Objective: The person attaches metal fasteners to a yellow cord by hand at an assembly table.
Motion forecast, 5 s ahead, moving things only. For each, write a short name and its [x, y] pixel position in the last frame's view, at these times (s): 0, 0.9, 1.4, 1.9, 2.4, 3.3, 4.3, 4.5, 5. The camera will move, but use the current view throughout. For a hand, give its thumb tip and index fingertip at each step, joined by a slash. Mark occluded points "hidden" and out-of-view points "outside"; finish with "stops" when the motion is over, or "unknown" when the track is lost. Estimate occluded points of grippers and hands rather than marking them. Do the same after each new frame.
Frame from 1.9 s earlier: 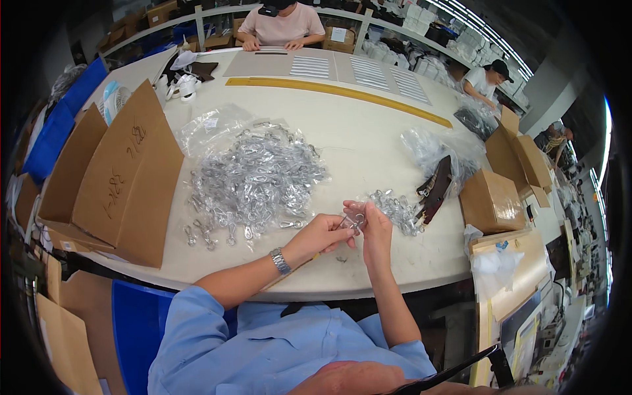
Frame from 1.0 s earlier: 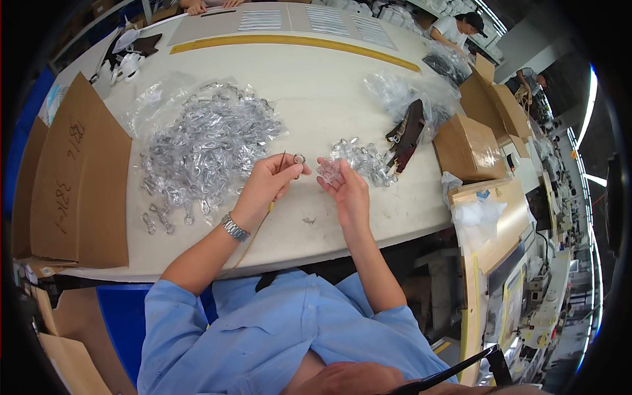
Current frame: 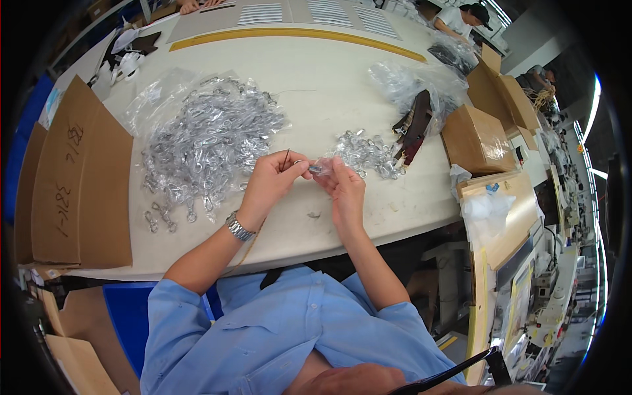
thin pointed tool with yellow cord: [282, 168] [272, 198] [269, 208] [281, 210] [276, 206] [280, 213] [258, 164] [261, 167] [259, 177]
metal snap hook in clear sleeve: [316, 169] [315, 164] [315, 180] [327, 193] [325, 194] [329, 184] hidden hidden hidden
left hand: [306, 163]/[310, 165] [313, 172]/[312, 153] [317, 180]/[314, 185] [327, 189]/[323, 189] [318, 189]/[317, 189] [312, 180]/[321, 176] [270, 133]/[280, 133] [280, 138]/[281, 132] [292, 149]/[285, 156]
right hand: [339, 158]/[324, 160] [321, 169]/[312, 163] [319, 185]/[310, 167] [334, 191]/[321, 201] [330, 194]/[326, 208] [335, 184]/[332, 185] [302, 147]/[304, 145] [310, 145]/[310, 148] [307, 150]/[304, 152]

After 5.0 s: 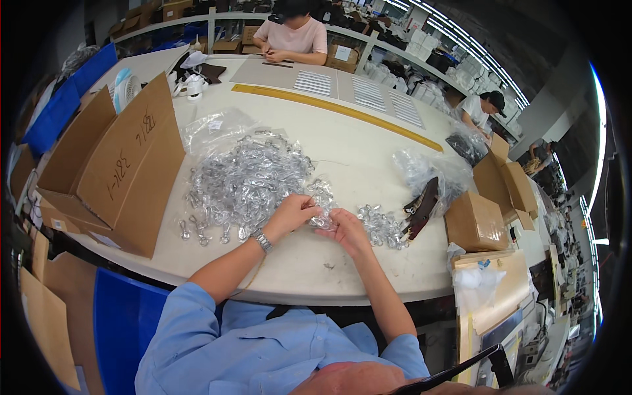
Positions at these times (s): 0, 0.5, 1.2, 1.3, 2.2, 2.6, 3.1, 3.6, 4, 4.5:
thin pointed tool with yellow cord: [288, 225] [289, 228] [296, 234] [297, 235] [299, 247] [298, 237] [304, 249] [302, 247] stops
metal snap hook in clear sleeve: hidden hidden [334, 235] [336, 236] [335, 250] [347, 238] [341, 227] stops
left hand: [321, 209]/[313, 213] [323, 207]/[312, 211] [331, 222]/[320, 227] [331, 222]/[320, 227] [337, 238]/[325, 235] [332, 225]/[328, 224] [336, 230]/[335, 235] [336, 232]/[337, 233] [334, 228]/[334, 230] [330, 217]/[333, 220]
right hand: [333, 213]/[330, 213] [322, 220]/[319, 218] [337, 229]/[336, 229] [337, 230]/[336, 231] [329, 246]/[322, 248] [353, 226]/[340, 226] [352, 219]/[335, 217] [354, 222]/[340, 220] [364, 221]/[350, 220] [362, 221]/[348, 220]

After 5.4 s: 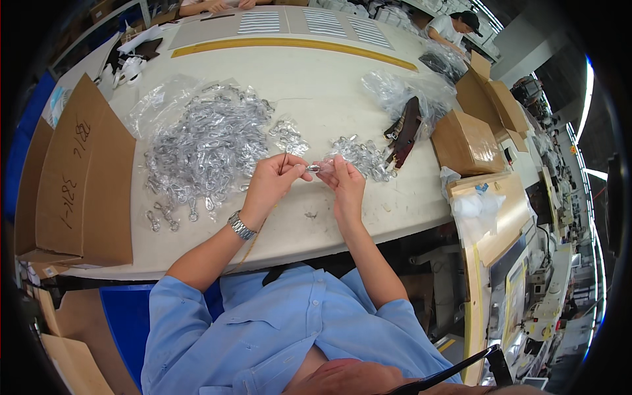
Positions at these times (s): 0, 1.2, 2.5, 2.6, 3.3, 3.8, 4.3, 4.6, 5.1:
thin pointed tool with yellow cord: [276, 190] [276, 194] [276, 204] [271, 206] [260, 203] [270, 219] [265, 196] [259, 184] [261, 190]
metal snap hook in clear sleeve: [316, 169] [313, 168] [313, 183] [310, 187] [312, 190] [318, 194] hidden hidden hidden
left hand: [303, 166]/[306, 166] [302, 168]/[304, 162] [315, 179]/[316, 182] [314, 184]/[312, 186] [295, 166]/[299, 168] [315, 197]/[326, 194] [295, 163]/[303, 161] [277, 143]/[286, 145] [276, 142]/[285, 143]
right hand: [341, 156]/[328, 161] [330, 162]/[317, 160] [320, 188]/[311, 194] [316, 192]/[308, 198] [317, 194]/[316, 206] [319, 195]/[311, 204] [348, 165]/[350, 163] [288, 164]/[291, 151] [292, 164]/[291, 159]

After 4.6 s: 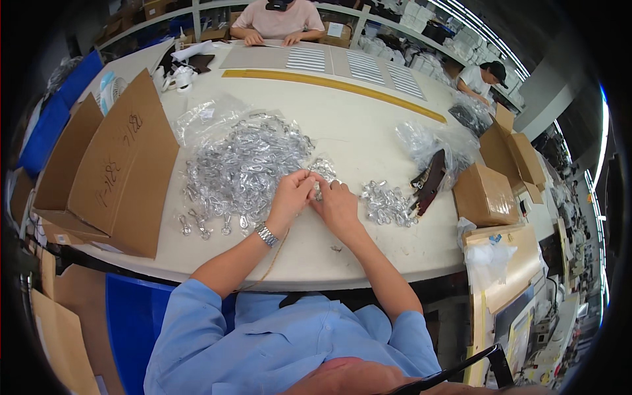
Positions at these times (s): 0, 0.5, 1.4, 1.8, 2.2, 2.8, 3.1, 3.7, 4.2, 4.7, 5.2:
thin pointed tool with yellow cord: [293, 212] [294, 218] [296, 228] [295, 230] [299, 231] [296, 228] [301, 236] [309, 235] [312, 243] [310, 242] [312, 221]
metal snap hook in clear sleeve: hidden [320, 184] [344, 211] [344, 215] [341, 216] [346, 216] [346, 217] [348, 214] [353, 218] [352, 216] [340, 204]
left hand: [315, 177]/[323, 181] [315, 176]/[323, 179] [340, 209]/[340, 202] [339, 215]/[336, 214] [338, 215]/[333, 212] [335, 205]/[327, 207] [343, 217]/[343, 217] [343, 213]/[343, 214] [344, 220]/[345, 223] [345, 221]/[344, 225] [340, 207]/[341, 210]
right hand: [320, 199]/[325, 187] [324, 200]/[324, 195] [350, 211]/[347, 205] [351, 214]/[349, 209] [349, 214]/[349, 209] [358, 211]/[358, 208] [355, 213]/[355, 210] [360, 210]/[361, 215] [370, 204]/[368, 208] [368, 205]/[355, 203] [375, 204]/[358, 204]

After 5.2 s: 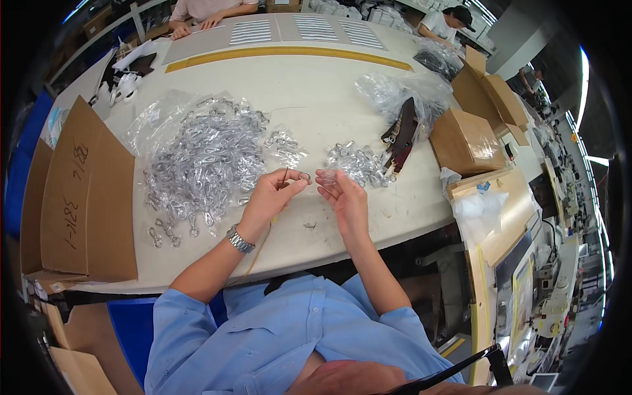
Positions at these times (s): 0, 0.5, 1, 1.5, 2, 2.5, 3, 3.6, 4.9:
thin pointed tool with yellow cord: [278, 202] [273, 201] [276, 203] [275, 206] [279, 205] [276, 213] [271, 222] [272, 225] [277, 233]
metal snap hook in clear sleeve: [304, 178] [312, 180] [316, 181] [316, 180] [315, 182] [313, 187] [309, 205] [309, 202] [314, 203]
left hand: [303, 181]/[307, 184] [299, 177]/[303, 176] [303, 185]/[304, 181] [302, 183]/[302, 170] [304, 185]/[303, 172] [305, 184]/[309, 174] [313, 199]/[311, 201] [311, 190]/[307, 188] [312, 202]/[320, 190]
right hand: [342, 170]/[324, 173] [336, 172]/[318, 176] [340, 172]/[322, 169] [340, 169]/[320, 170] [330, 176]/[313, 173] [316, 186]/[302, 187] [314, 206]/[307, 216] [307, 206]/[306, 209] [319, 200]/[311, 205]

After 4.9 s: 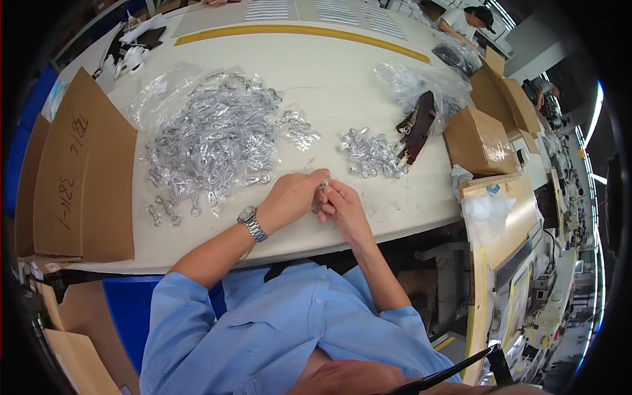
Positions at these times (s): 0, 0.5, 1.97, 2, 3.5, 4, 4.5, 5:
thin pointed tool with yellow cord: [281, 217] [273, 196] [272, 187] [270, 187] [267, 167] [274, 186] [280, 191] [280, 197]
metal snap hook in clear sleeve: [322, 189] [311, 155] hidden hidden hidden hidden hidden hidden
metal snap hook in clear sleeve: hidden hidden hidden hidden [293, 159] [313, 156] [315, 153] [318, 153]
left hand: [320, 187]/[329, 175] [305, 161]/[313, 149] [301, 157]/[307, 154] [298, 154]/[304, 152] [290, 143]/[289, 146] [302, 145]/[303, 155] [307, 151]/[308, 157] [316, 165]/[319, 167]
right hand: [328, 186]/[318, 190] [316, 167]/[311, 162] [376, 132]/[381, 125] [360, 135]/[365, 127] [306, 151]/[301, 155] [323, 140]/[321, 144] [326, 140]/[327, 144] [336, 136]/[330, 128]

